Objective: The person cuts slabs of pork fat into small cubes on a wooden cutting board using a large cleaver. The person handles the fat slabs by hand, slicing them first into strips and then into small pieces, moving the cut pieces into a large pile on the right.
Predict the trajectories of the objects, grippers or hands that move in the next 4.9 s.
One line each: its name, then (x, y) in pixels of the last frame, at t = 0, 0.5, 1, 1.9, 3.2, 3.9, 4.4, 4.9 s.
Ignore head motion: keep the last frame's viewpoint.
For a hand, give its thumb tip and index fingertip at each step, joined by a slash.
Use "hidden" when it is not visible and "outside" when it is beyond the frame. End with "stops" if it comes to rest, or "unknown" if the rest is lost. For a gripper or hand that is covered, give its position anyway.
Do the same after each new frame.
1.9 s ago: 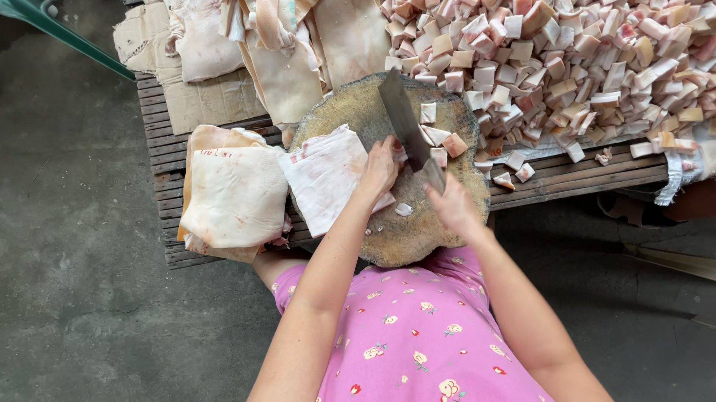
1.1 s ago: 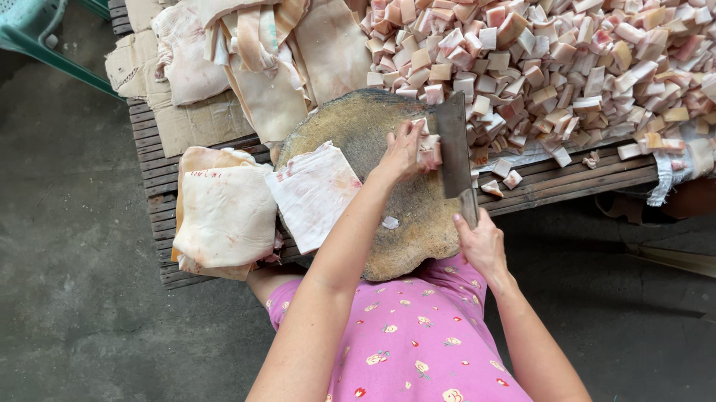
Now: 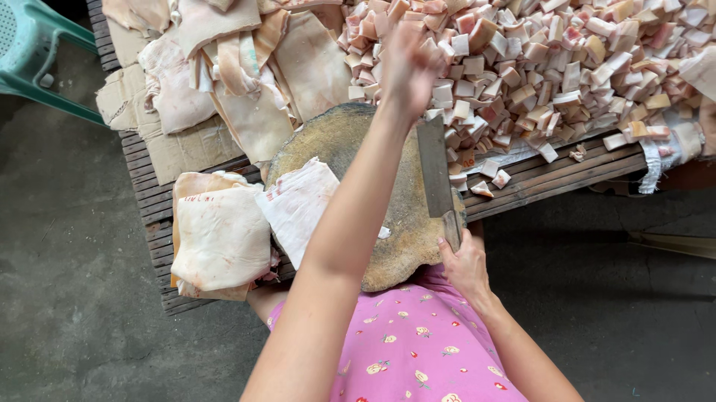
large steel cleaver: (437, 173) (440, 171) (438, 165) (364, 154) (365, 151) (382, 174) (389, 168) (381, 172)
square slab of pork fat: (298, 207) (298, 207) (311, 221) (332, 199) (327, 215) (328, 216) (332, 205) (332, 206)
left hand: (397, 25)/(417, 21) (302, 148)/(293, 140) (282, 219)/(274, 218) (329, 169)/(314, 163) (320, 175)/(328, 165) (318, 187)/(327, 177) (321, 172)/(329, 163) (321, 176)/(330, 167)
right hand: (440, 239)/(456, 230) (448, 235)/(459, 228) (445, 226)/(458, 227) (387, 205)/(399, 202) (389, 199)/(399, 202) (408, 234)/(423, 225) (417, 224)/(428, 229) (406, 225)/(421, 216)

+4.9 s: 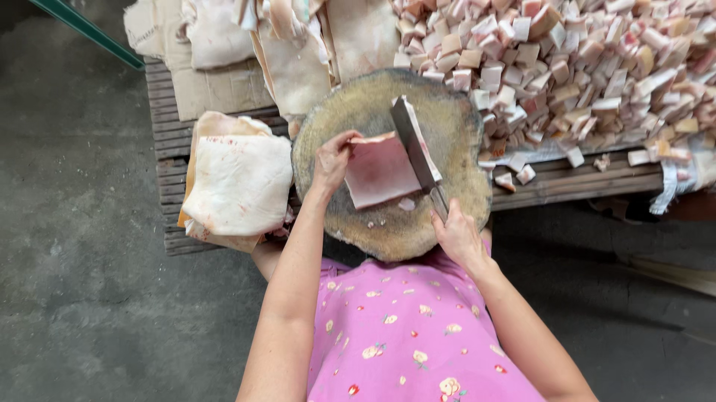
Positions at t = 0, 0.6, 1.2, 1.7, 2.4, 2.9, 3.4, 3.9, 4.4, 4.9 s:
large steel cleaver: (415, 151) (420, 80) (379, 122) (366, 80) (471, 81) (401, 146) (354, 133) (348, 139) (355, 115) (382, 124)
square slab of pork fat: (380, 170) (377, 157) (372, 165) (373, 162) (377, 164) (360, 159) (354, 158) (361, 162) (363, 177) (358, 163)
strip of pork fat: hidden hidden hidden hidden hidden (373, 104) (386, 136) stops
left hand: (350, 145)/(361, 138) (352, 129)/(347, 117) (366, 132)/(365, 126) (359, 121)/(361, 115) (354, 155)/(357, 147) (334, 130)/(338, 120) (325, 134)/(320, 120) (327, 138)/(316, 124) (339, 152)/(342, 137) (338, 163)/(336, 150)
right hand: (432, 208)/(447, 202) (439, 174)/(448, 171) (400, 180)/(415, 176) (378, 134)/(395, 126) (438, 200)/(450, 191) (419, 207)/(433, 200) (378, 190)/(393, 188) (370, 187)/(385, 182) (376, 165)/(387, 169) (392, 208)/(407, 201)

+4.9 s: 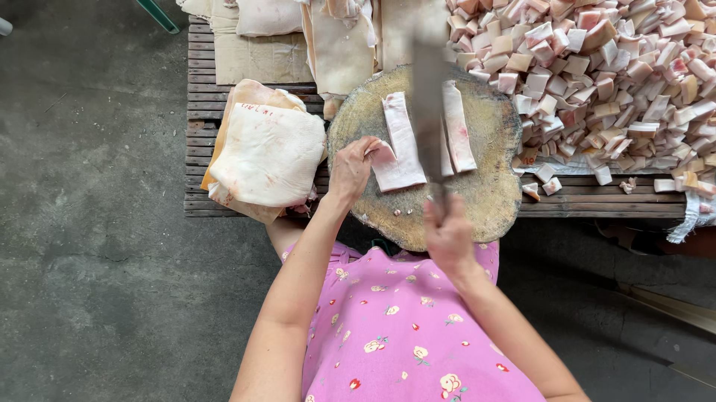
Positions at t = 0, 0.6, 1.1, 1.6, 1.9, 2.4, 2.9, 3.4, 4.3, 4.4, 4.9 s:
large steel cleaver: (430, 117) (464, 145) (501, 158) (497, 160) (499, 160) (527, 101) (492, 109) (466, 124) (486, 133) (501, 98) (485, 116)
strip of pork fat: (458, 127) (458, 127) (458, 127) (459, 128) (462, 160) (454, 147) (450, 141) (447, 145) (456, 143) (458, 144) (451, 146)
strip of pork fat: (445, 156) (445, 156) (428, 138) (409, 145) stops
strip of pork fat: hidden (381, 159) (375, 143) stops
left hand: (376, 151)/(375, 138) (370, 130)/(365, 101) (445, 162)/(427, 151) (462, 163)/(438, 150) (443, 183)/(434, 166) (412, 152)/(405, 146) (413, 151)/(406, 147) (411, 148)/(409, 143) (422, 145)/(425, 137) stops
right hand: (426, 202)/(441, 197) (470, 219)/(477, 218) (491, 220)/(499, 227) (489, 222)/(501, 225) (491, 223)/(500, 225) (509, 193)/(519, 192) (492, 182)/(499, 182) (473, 189)/(486, 192) (491, 196)/(502, 193) (499, 187)/(510, 180) (488, 186)/(497, 187)

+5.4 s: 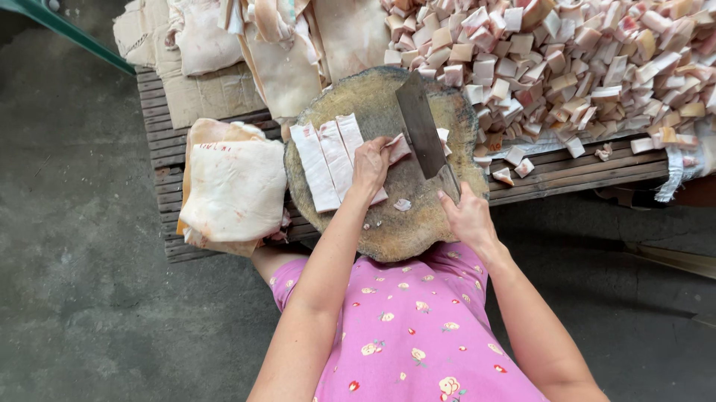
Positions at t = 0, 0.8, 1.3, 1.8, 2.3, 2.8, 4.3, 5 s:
large steel cleaver: (423, 132) (422, 113) (403, 167) (445, 156) (448, 92) (428, 125) (472, 81) (419, 106)
strip of pork fat: (356, 151) (356, 151) (368, 164) (399, 138) (389, 151) (382, 153) (392, 155) (399, 156)
small heap of pork fat cubes: hidden hidden (430, 139) (458, 138) (429, 137) stops
left hand: (389, 148)/(392, 142) (396, 158)/(398, 144) (361, 139)/(348, 119) (384, 130)/(379, 127) (358, 158)/(353, 151) (354, 160)/(351, 155) (373, 156)/(371, 149) (383, 158)/(379, 155)
right hand: (439, 193)/(451, 194) (436, 180)/(445, 182) (430, 222)/(442, 219) (458, 219)/(470, 217) (460, 186)/(472, 180) (446, 185)/(460, 184) (457, 172)/(472, 172) (428, 181)/(442, 177)

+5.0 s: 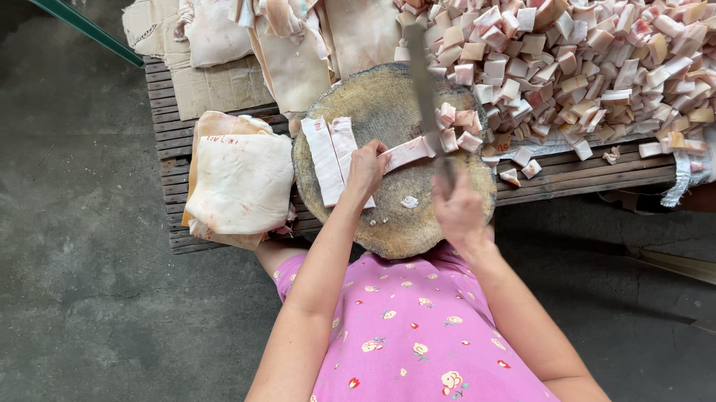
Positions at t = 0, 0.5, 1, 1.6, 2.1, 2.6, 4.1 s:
large steel cleaver: (426, 103) (469, 80) (445, 82) (421, 99) (412, 182) (446, 155) (415, 127)
strip of pork fat: (349, 156) (349, 156) (349, 156) (349, 156) (356, 170) (388, 199) (367, 170)
small heap of pork fat cubes: (458, 127) (458, 127) (458, 127) (458, 127) (458, 127) (470, 136) (456, 124)
left hand: (387, 155)/(383, 152) (394, 152)/(389, 152) (388, 152)/(389, 145) (392, 158)/(394, 152) (349, 138)/(337, 118) (378, 160)/(367, 148) (357, 165)/(351, 158)
right hand: (433, 179)/(447, 176) (451, 178)/(464, 177) (447, 181)/(461, 176) (434, 170)/(441, 172) (445, 234)/(458, 225) (456, 215)/(471, 214) (432, 188)/(446, 185)

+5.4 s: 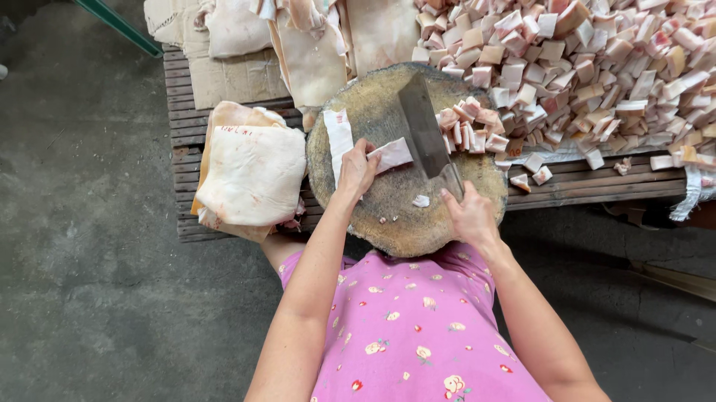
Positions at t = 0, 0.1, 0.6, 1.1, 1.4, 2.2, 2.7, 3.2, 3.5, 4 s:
large steel cleaver: (425, 132) (442, 116) (422, 134) (405, 146) (430, 137) (401, 120) (411, 171) (437, 151) (429, 144) (394, 130)
strip of pork fat: (340, 147) (340, 147) (340, 147) (340, 147) (340, 147) (340, 147) (344, 165) (382, 179) (368, 184) (351, 183)
left hand: (378, 154)/(372, 149) (382, 153)/(378, 148) (386, 153)/(381, 149) (389, 151)/(384, 148) (382, 158)/(387, 137) (393, 157)/(390, 143) (354, 180)/(332, 175) (374, 158)/(368, 138) (344, 176)/(338, 168) (336, 174)/(331, 169)
right hand: (443, 191)/(453, 196) (455, 184)/(464, 190) (440, 196)/(453, 200) (424, 199)/(437, 193) (443, 199)/(453, 199) (421, 180)/(433, 180) (447, 228)/(458, 223) (455, 215)/(471, 211) (448, 204)/(460, 208) (417, 189)/(430, 187)

